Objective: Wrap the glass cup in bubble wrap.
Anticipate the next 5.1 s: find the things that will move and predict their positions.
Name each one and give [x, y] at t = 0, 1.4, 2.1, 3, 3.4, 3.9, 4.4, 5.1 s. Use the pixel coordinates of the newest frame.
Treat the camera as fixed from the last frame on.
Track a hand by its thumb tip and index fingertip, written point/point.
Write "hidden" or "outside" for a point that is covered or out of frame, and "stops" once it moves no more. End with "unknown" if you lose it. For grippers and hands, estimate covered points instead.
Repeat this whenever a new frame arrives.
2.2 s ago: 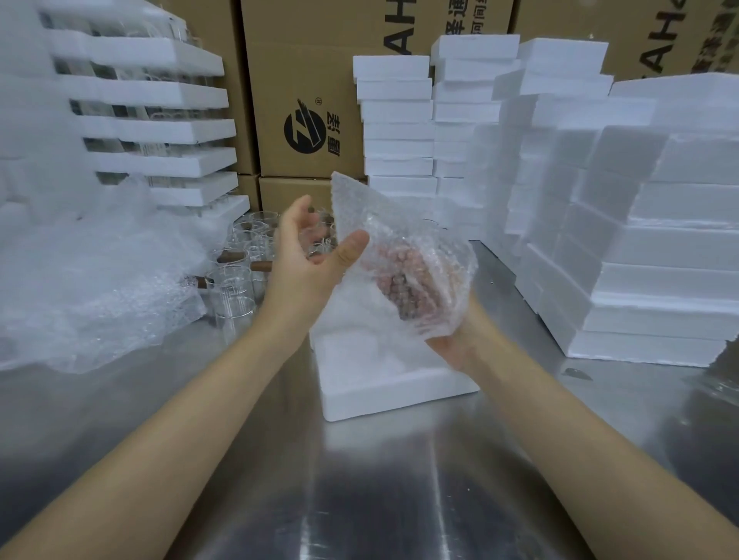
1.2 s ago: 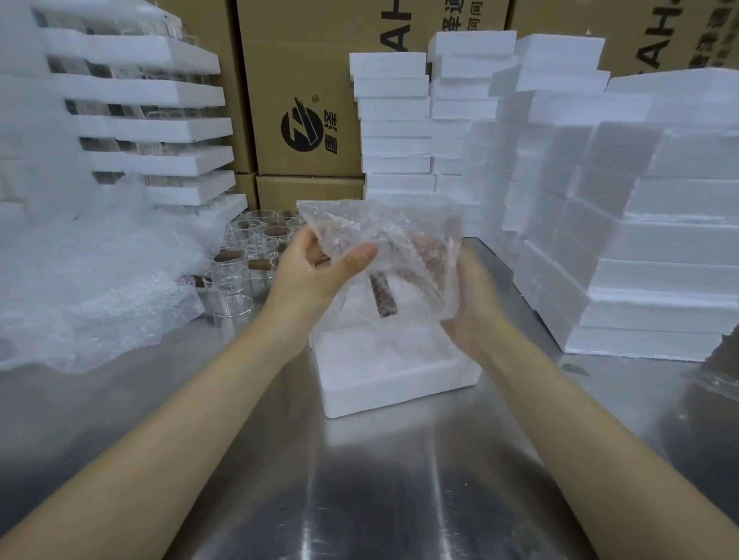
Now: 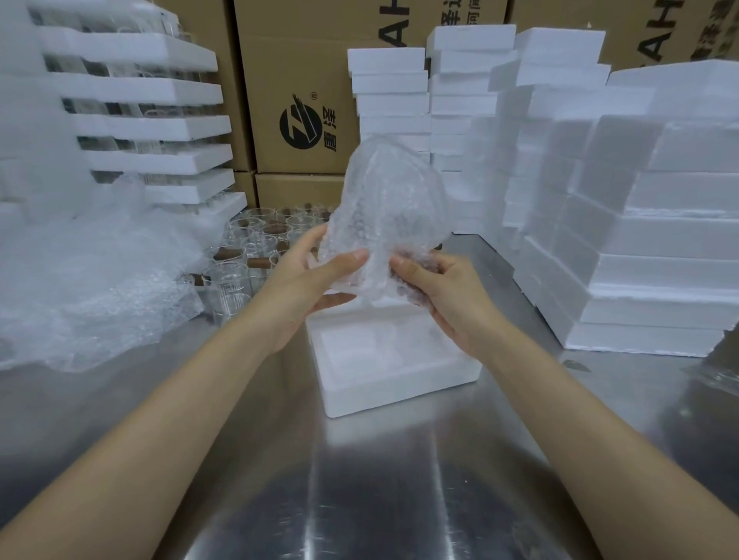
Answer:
glass cup with wooden handle: [364, 256] [359, 287] [374, 265] [382, 275] [378, 283] [357, 288] [387, 297] [387, 305]
clear bubble wrap bag: [386, 222] [360, 270] [386, 245] [384, 264] [378, 271] [356, 274] [386, 278] [387, 284]
left hand: [366, 253]/[352, 225] [342, 229]/[357, 224] [392, 274]/[380, 245] [401, 274]/[382, 244] [370, 278]/[376, 240] [336, 257]/[346, 268] [400, 277]/[389, 268] [396, 278]/[399, 275]
right hand: [391, 255]/[386, 262] [358, 280]/[355, 313] [414, 225]/[408, 235] [384, 279]/[384, 229] [385, 273]/[385, 253] [373, 265]/[377, 291] [396, 277]/[410, 265] [393, 278]/[400, 267]

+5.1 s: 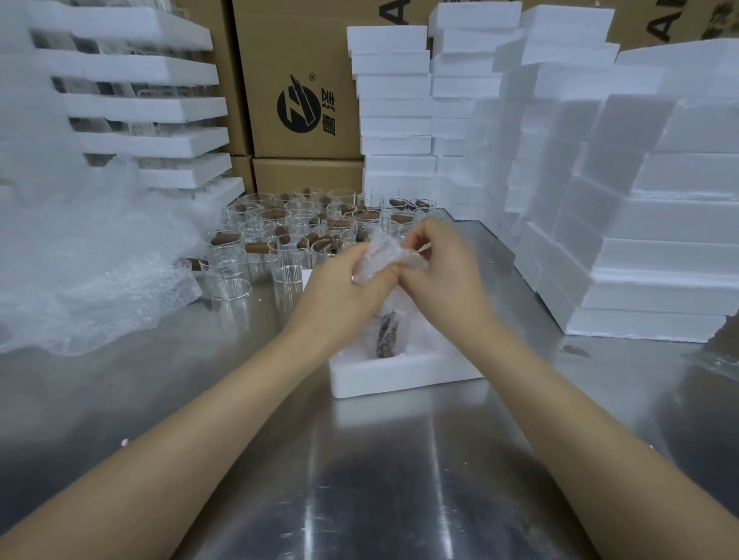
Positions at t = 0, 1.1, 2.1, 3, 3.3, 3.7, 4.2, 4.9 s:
glass cup with wooden handle: [388, 289] [391, 265] [359, 266] [364, 273] [360, 274] [360, 277] [368, 283] [356, 284]
clear bubble wrap bag: [388, 268] [394, 257] [367, 258] [371, 262] [367, 266] [366, 268] [377, 268] [364, 268]
left hand: [397, 261]/[400, 258] [405, 269]/[389, 226] [341, 238]/[339, 247] [372, 246]/[378, 240] [350, 250]/[369, 248] [356, 254]/[363, 246] [354, 264]/[377, 249] [341, 256]/[359, 244]
right hand: [394, 262]/[401, 250] [412, 254]/[402, 267] [360, 250]/[364, 261] [367, 251]/[384, 269] [357, 253]/[382, 278] [362, 256]/[387, 277] [363, 259]/[370, 279] [355, 267]/[374, 282]

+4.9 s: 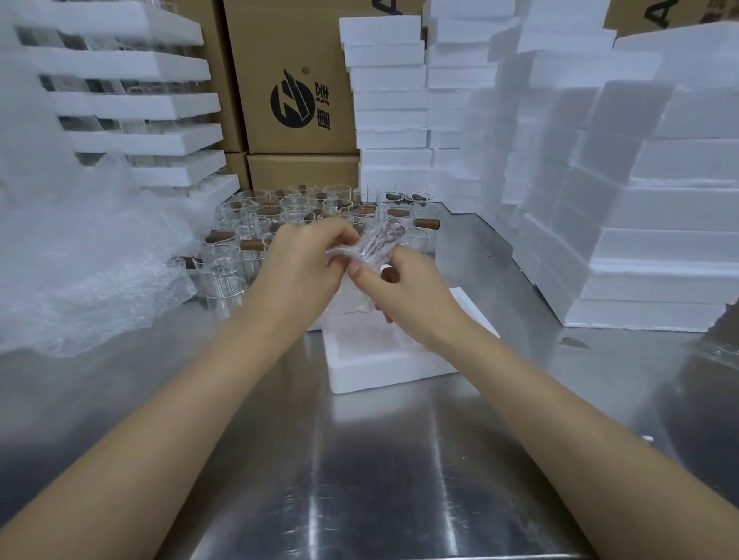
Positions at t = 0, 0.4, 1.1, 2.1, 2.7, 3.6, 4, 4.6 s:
glass cup with wooden handle: [351, 279] [357, 266] [338, 265] [357, 240] [344, 248] [374, 242] [378, 262] [368, 310]
clear bubble wrap bag: [359, 263] [363, 258] [342, 260] [361, 239] [351, 246] [376, 242] [382, 262] [373, 310]
left hand: [335, 251]/[354, 239] [366, 235]/[370, 229] [347, 250]/[345, 241] [345, 230]/[350, 219] [326, 235]/[345, 221] [338, 217]/[368, 221] [354, 252]/[357, 228] [348, 263]/[367, 255]
right hand: [350, 262]/[369, 277] [364, 242]/[363, 255] [378, 219]/[361, 264] [406, 214]/[396, 229] [387, 221]/[373, 239] [421, 217]/[412, 231] [410, 211]/[415, 239] [399, 295]/[408, 299]

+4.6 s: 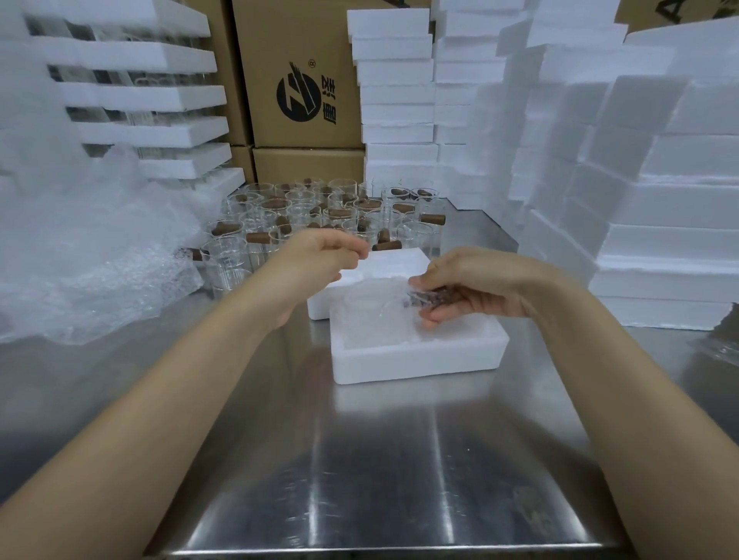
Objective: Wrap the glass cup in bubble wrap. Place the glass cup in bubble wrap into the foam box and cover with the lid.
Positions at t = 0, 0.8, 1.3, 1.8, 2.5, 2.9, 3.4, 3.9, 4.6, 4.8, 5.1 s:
glass cup with wooden handle: [374, 303] [372, 301] [374, 310] [376, 310] [375, 309] [384, 304] [389, 313] [354, 280] stops
clear bubble wrap bag: [379, 303] [373, 303] [374, 312] [377, 315] [376, 314] [393, 305] [400, 313] [364, 281] stops
white foam box base: [416, 335] [416, 335] [416, 335] [416, 335] [416, 335] [416, 335] [420, 337] [384, 310] stops
white foam box lid: [369, 270] [369, 270] [369, 270] [369, 270] [369, 270] [369, 270] [370, 265] [351, 197] [385, 208] [385, 212] [398, 243]
left hand: [355, 255]/[374, 248] [360, 254]/[359, 269] [370, 326]/[386, 306] [390, 299]/[388, 321] [395, 257]/[398, 308] [322, 280]/[332, 233] [333, 312]/[335, 224] [300, 248]/[305, 151] [292, 171]/[313, 162] [312, 185]/[316, 183] [341, 211]/[350, 208]
right hand: [405, 288]/[414, 292] [387, 318]/[384, 316] [385, 323]/[372, 311] [383, 324]/[370, 313] [384, 320]/[375, 311] [422, 261]/[414, 262] [469, 311]/[441, 298] [451, 233]/[441, 254] [463, 189]/[436, 207] [466, 213]/[453, 198] [469, 218]/[439, 197]

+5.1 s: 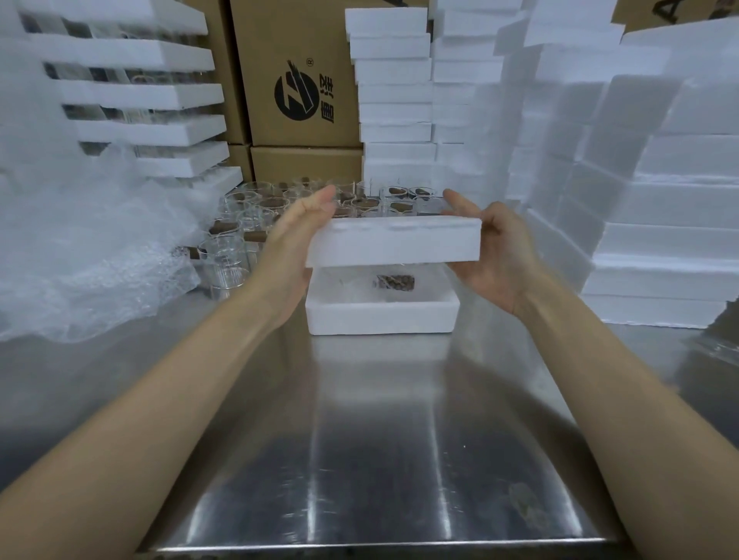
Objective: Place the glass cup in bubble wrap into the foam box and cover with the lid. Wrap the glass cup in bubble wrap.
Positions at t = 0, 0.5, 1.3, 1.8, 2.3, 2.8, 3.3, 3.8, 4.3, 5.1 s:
white foam box base: [381, 303] [381, 303] [381, 303] [381, 303] [381, 317] [380, 318] [394, 326] [492, 310] [490, 285] [468, 248]
white foam box lid: [394, 240] [388, 262] [386, 266] [386, 267] [384, 268] [382, 271] [394, 278] [507, 275] [499, 247] [477, 216]
left hand: [338, 209]/[348, 206] [334, 242]/[341, 223] [331, 240]/[338, 233] [308, 202]/[341, 227] [349, 306]/[342, 230] [338, 322]/[337, 236] [350, 321]/[358, 241] [390, 315]/[389, 261] [399, 319]/[407, 285] [396, 316]/[408, 310]
right hand: [466, 217]/[436, 196] [452, 244]/[410, 231] [438, 245]/[417, 228] [433, 246]/[412, 230] [421, 293]/[407, 235] [422, 325]/[411, 239] [440, 339]/[441, 250] [490, 328]/[566, 270] [472, 276]/[540, 245] [446, 236]/[508, 212]

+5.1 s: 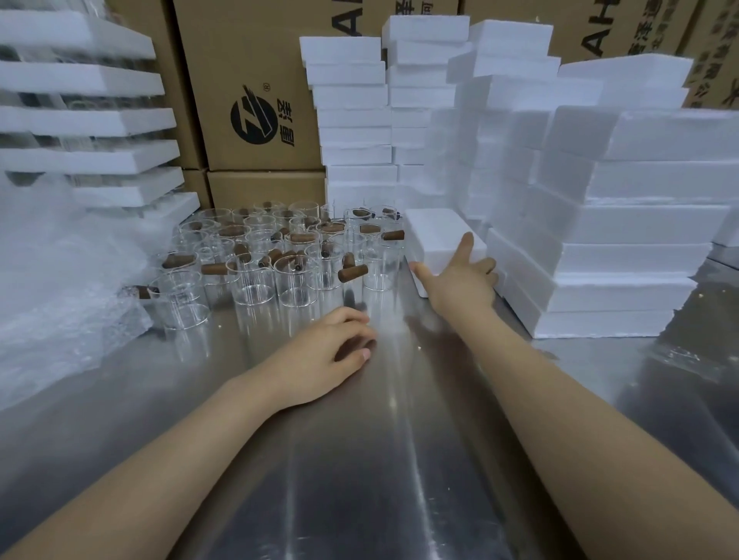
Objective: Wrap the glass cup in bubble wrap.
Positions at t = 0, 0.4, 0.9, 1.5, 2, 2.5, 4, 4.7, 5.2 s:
white foam box half: [523, 94] [523, 94] [523, 94] [523, 94] [547, 90] [504, 57] [348, 236] [372, 381] [368, 383]
white foam box half: [499, 125] [499, 125] [499, 125] [499, 125] [510, 126] [497, 99] [333, 308] [332, 306] [325, 310]
left hand: [369, 347]/[381, 338] [372, 309]/[382, 304] [503, 129]/[464, 120] [502, 138]/[463, 107] [506, 129]/[481, 95] [456, 113]/[429, 83] [303, 336]/[269, 262] [293, 338]/[290, 285] [244, 286]/[248, 259]
right hand: [415, 259]/[471, 232] [421, 266]/[463, 228] [426, 271]/[446, 231] [424, 270]/[445, 232] [422, 266]/[443, 230] [423, 264]/[447, 229] [404, 244]/[406, 217] [383, 329]/[384, 299] [371, 339]/[367, 312]

